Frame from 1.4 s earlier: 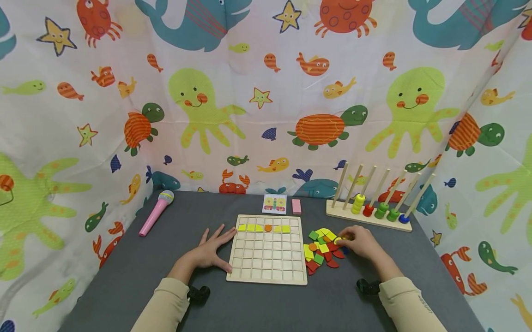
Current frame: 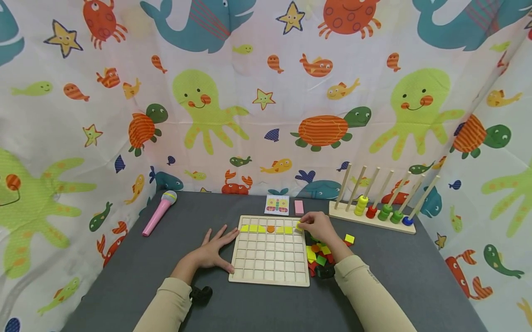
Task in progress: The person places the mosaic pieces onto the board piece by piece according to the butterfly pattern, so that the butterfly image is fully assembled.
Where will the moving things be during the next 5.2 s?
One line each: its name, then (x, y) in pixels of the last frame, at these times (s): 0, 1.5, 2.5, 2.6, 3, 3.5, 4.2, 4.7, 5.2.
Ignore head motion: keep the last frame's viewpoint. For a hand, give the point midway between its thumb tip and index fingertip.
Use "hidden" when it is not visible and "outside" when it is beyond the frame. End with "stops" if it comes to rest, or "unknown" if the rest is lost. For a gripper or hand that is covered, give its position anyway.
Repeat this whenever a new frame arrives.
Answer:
yellow square mosaic tile: (349, 239) hidden (351, 238) (351, 236) (332, 227) (297, 224) (253, 231) (244, 234) (242, 236)
right hand: (301, 223) (325, 225) (351, 237) (350, 236) (331, 228) (297, 223) (257, 228) (247, 230) (246, 233)

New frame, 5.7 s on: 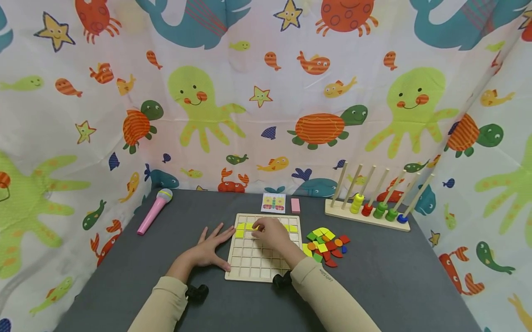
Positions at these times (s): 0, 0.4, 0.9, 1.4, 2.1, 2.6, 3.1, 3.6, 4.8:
orange round mosaic tile: hidden hidden hidden hidden hidden (312, 242) (283, 233) (257, 230) (249, 234)
right hand: (254, 231) (272, 231) (290, 230) (297, 231) (310, 241) (310, 242) (284, 231) (260, 228) (263, 226)

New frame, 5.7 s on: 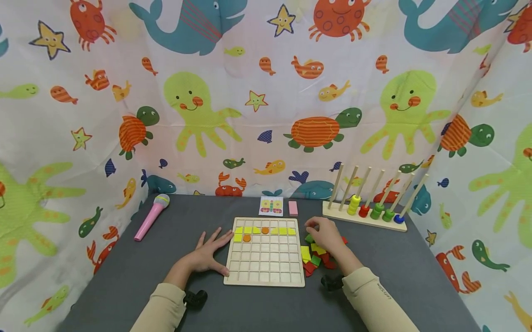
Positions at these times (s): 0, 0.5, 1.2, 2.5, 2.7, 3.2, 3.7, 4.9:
yellow square mosaic tile: (314, 235) (314, 235) (318, 234) (265, 235) (258, 236) stops
right hand: (307, 226) (316, 234) (317, 234) (265, 229) (261, 231) (257, 235) (262, 233) (306, 232)

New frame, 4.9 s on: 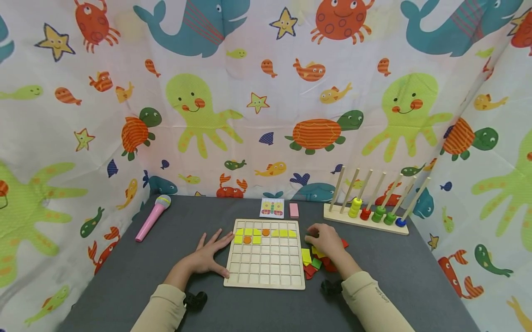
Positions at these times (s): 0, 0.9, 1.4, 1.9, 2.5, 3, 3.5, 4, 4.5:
green square mosaic tile: (308, 239) (301, 233) (275, 237) (266, 239) stops
right hand: (307, 234) (301, 231) (277, 234) (268, 235) (268, 236) (282, 233) (299, 232) (320, 233) (333, 235)

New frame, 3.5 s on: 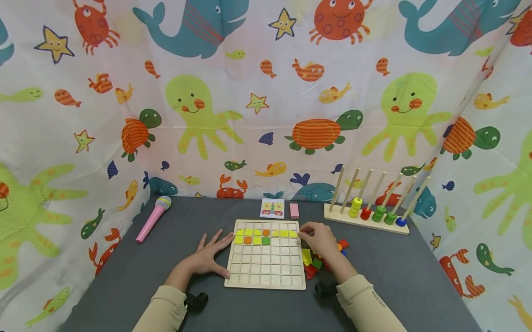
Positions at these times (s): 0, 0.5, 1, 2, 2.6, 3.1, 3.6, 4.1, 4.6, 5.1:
yellow square mosaic tile: (330, 239) (330, 239) (330, 239) (322, 232) (293, 232) (278, 238) stops
right hand: (300, 232) (320, 233) (333, 235) (324, 231) (294, 229) (280, 234) (277, 238) (280, 236) (296, 235) (316, 238)

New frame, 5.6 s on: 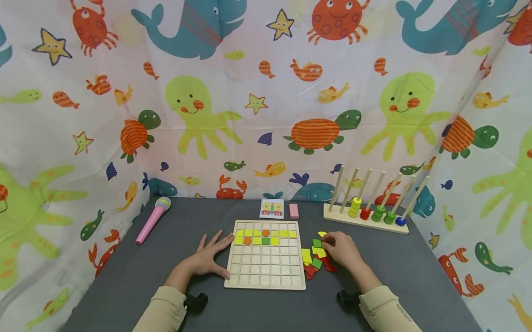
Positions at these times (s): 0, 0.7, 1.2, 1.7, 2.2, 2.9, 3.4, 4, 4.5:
orange round mosaic tile: hidden (325, 240) (307, 232) (287, 231) (283, 240) stops
right hand: (323, 242) (322, 239) (307, 231) (289, 229) (284, 237) (290, 234) (301, 242) (307, 253) (310, 246)

